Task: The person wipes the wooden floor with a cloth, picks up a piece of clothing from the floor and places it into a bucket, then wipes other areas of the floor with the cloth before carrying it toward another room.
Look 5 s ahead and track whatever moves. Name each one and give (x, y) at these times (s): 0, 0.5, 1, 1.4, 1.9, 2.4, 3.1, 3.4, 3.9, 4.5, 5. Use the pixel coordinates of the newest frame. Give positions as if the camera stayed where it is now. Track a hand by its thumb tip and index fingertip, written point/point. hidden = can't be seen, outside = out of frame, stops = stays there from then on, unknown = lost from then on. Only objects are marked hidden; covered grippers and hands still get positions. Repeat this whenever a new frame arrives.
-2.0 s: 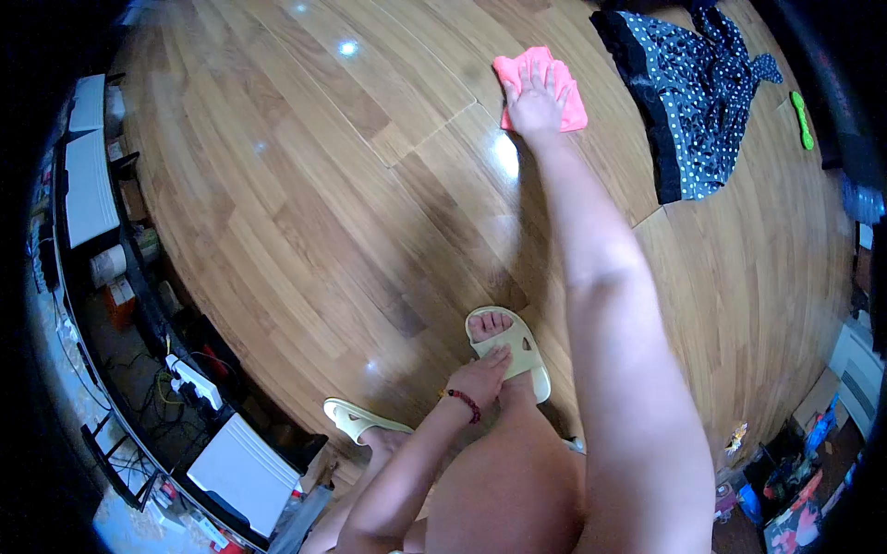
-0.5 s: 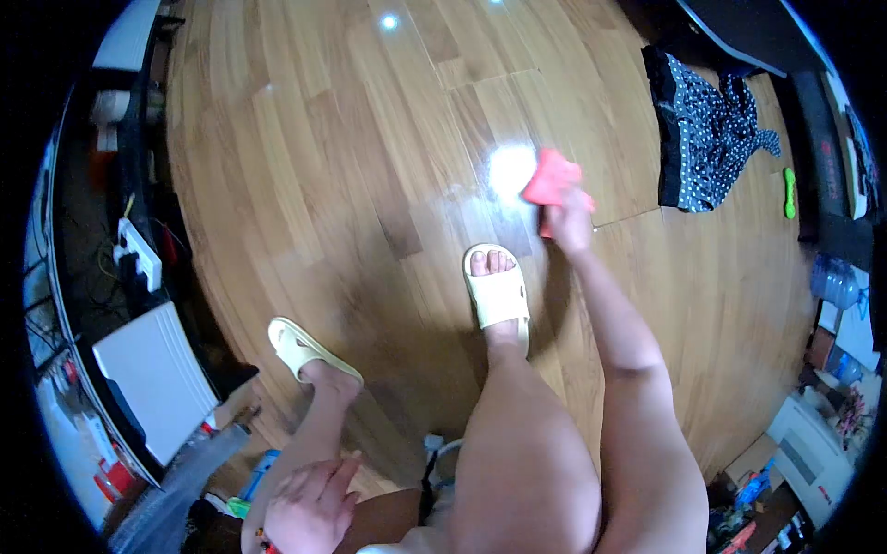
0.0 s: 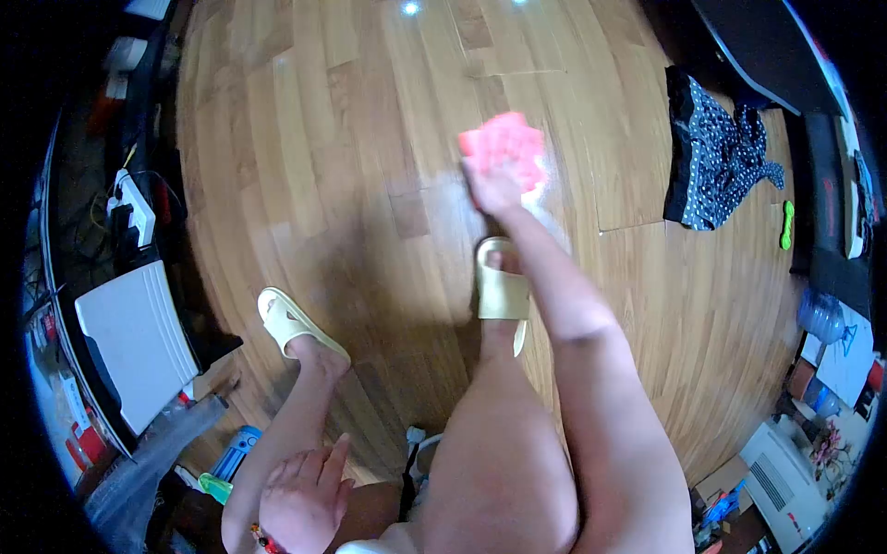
pink cleaning cloth: (503, 151) (417, 220) (469, 191) (470, 99) (374, 277) (332, 242) (280, 236) (358, 285) (231, 247) (511, 99) (349, 321)
left hand: (348, 488)/(343, 442) (353, 483)/(346, 421) (179, 385)/(185, 348) (226, 362)/(228, 335) (230, 365)/(231, 340) (229, 380)/(232, 355) (227, 372)/(232, 349) (222, 367)/(235, 356) (222, 369)/(235, 357) (237, 389)/(243, 375) (254, 415)/(265, 406)
right hand: (465, 165)/(493, 155) (421, 246)/(416, 231) (463, 244)/(454, 193) (434, 101)/(480, 74) (391, 309)/(364, 295) (337, 273)/(324, 242) (286, 256)/(270, 228) (373, 289)/(350, 282) (233, 275)/(231, 260) (497, 96)/(518, 78) (349, 344)/(336, 318)

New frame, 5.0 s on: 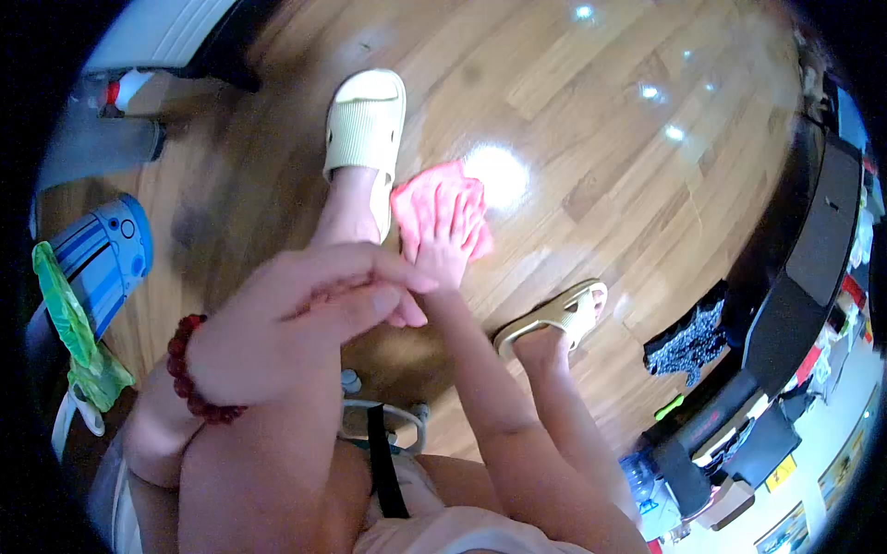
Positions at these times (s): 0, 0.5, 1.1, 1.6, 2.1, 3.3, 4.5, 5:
pink cleaning cloth: (441, 212) (428, 314) (447, 494) (431, 413) (410, 262) (473, 59) (534, 262) (493, 281)
left hand: (391, 298)/(424, 293) outside outside unknown
right hand: (408, 230)/(429, 194) (420, 344)/(428, 321) (504, 538)/(465, 532) (485, 457)/(449, 431) (356, 289)/(378, 254) (429, 67)/(453, 36) (508, 281)/(546, 252) (469, 280)/(512, 272)

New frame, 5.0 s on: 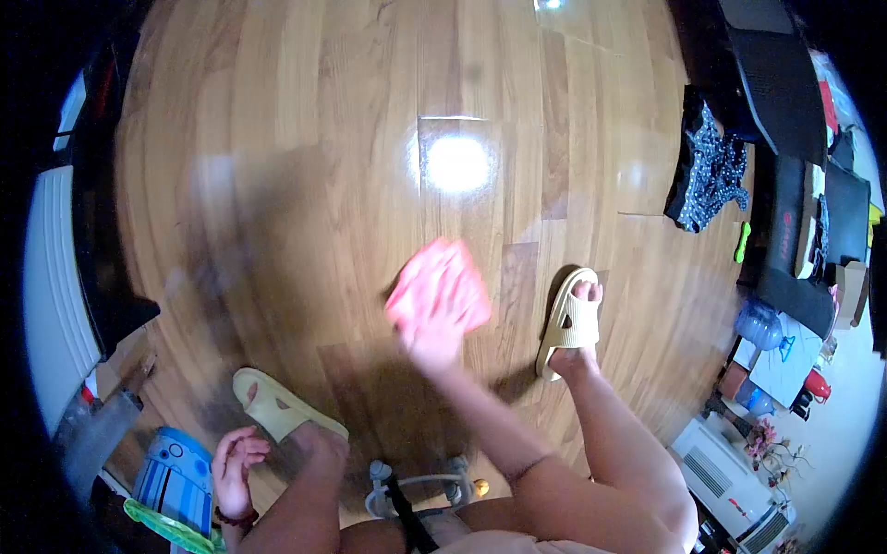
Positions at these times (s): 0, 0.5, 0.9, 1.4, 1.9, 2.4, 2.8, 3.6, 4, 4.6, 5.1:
pink cleaning cloth: (438, 289) (582, 168) (596, 157) (580, 242) (596, 248) stops
dark polka-dot garment: (705, 166) (705, 166) (705, 166) (705, 166) (705, 166) (705, 166) (705, 166) (705, 166) (699, 172) (691, 164) (712, 215)
left hand: (237, 442)/(248, 430) (251, 448)/(264, 434) (265, 513)/(260, 492) outside outside (669, 527)/(677, 514) (706, 502)/(713, 482) (675, 445)/(655, 439) (662, 431)/(642, 416) (714, 395)/(702, 377) (712, 414)/(699, 399)
right hand: (402, 314)/(436, 274) (561, 169)/(596, 142) (582, 150)/(614, 132) (567, 271)/(590, 227) (758, 420)/(771, 395) (726, 349)/(728, 329) (718, 308)/(717, 295) (731, 189)/(728, 195) (736, 177)/(735, 177) (696, 234)/(703, 201) (735, 245)/(726, 240)

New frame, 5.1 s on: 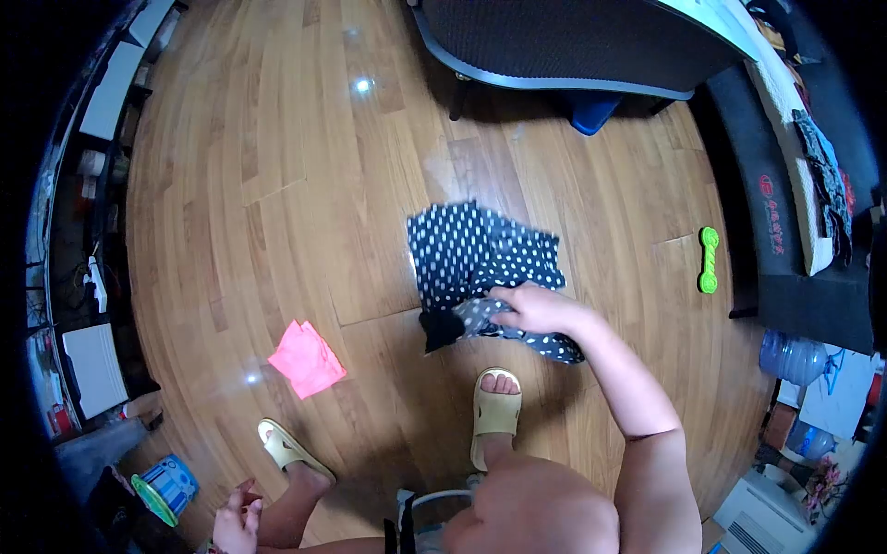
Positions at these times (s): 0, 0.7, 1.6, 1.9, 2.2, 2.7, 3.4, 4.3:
dark polka-dot garment: (488, 277) (417, 363) outside outside outside outside (156, 552) outside
left hand: (254, 506)/(248, 486) (308, 551)/(292, 528) outside outside outside outside outside (180, 551)/(166, 538)
right hand: (493, 317)/(495, 310) (467, 344)/(475, 314) outside outside outside outside (317, 528)/(286, 511) (320, 551)/(309, 536)

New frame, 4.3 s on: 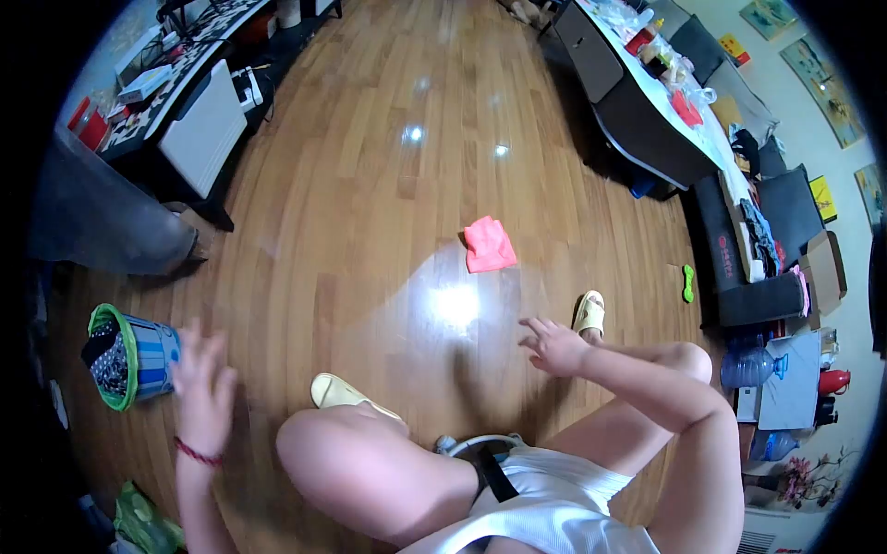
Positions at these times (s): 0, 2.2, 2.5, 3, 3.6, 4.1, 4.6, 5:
small pale scraps of debris: hidden (614, 180) (609, 182) (599, 185) (579, 198) (570, 198) (604, 227) (547, 367)
left hand: (223, 379)/(215, 337) (416, 371)/(403, 375) (385, 370)/(374, 375) (417, 330)/(404, 338) (431, 307)/(417, 316) (420, 424)/(404, 421) (496, 319)/(497, 308) (567, 369)/(558, 317)
right hand: (533, 359)/(523, 343) (608, 198)/(615, 191) (602, 185)/(609, 176) (598, 188)/(597, 180) (575, 202)/(575, 195) (568, 199)/(567, 197) (610, 223)/(595, 224) (618, 326)/(558, 336)

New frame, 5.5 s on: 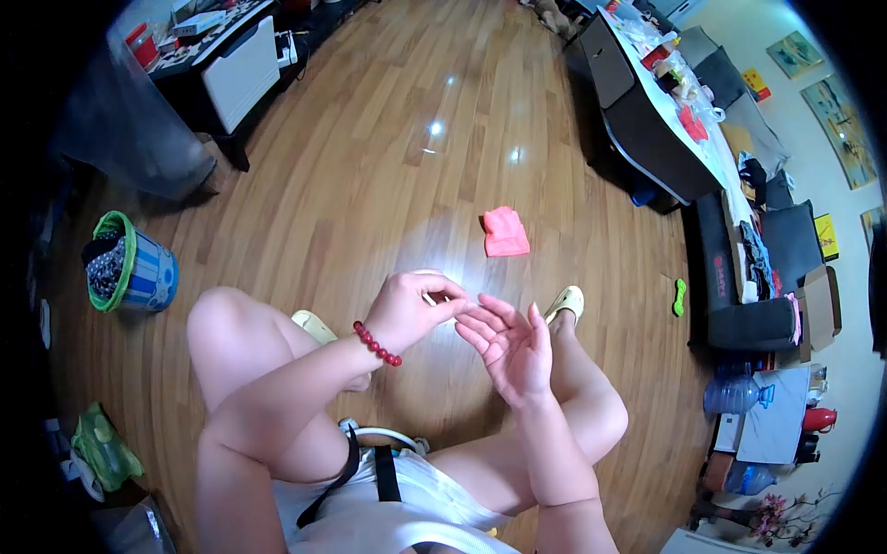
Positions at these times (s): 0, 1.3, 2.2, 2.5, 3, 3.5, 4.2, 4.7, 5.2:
left hand: (461, 302)/(461, 296) (112, 245)/(112, 247) (100, 223)/(103, 210) (196, 220)/(218, 187) (306, 239)/(332, 204) (538, 227)/(554, 196) (636, 311)/(631, 289) (524, 247)/(517, 232) (495, 215)/(473, 208)
right hand: (533, 303)/(479, 297) (480, 285)/(458, 287) (439, 317)/(435, 317) (449, 293)/(450, 286) (520, 268)/(519, 252) (571, 241)/(559, 216) (662, 268)/(654, 242) (682, 269)/(675, 249) (561, 260)/(569, 240)

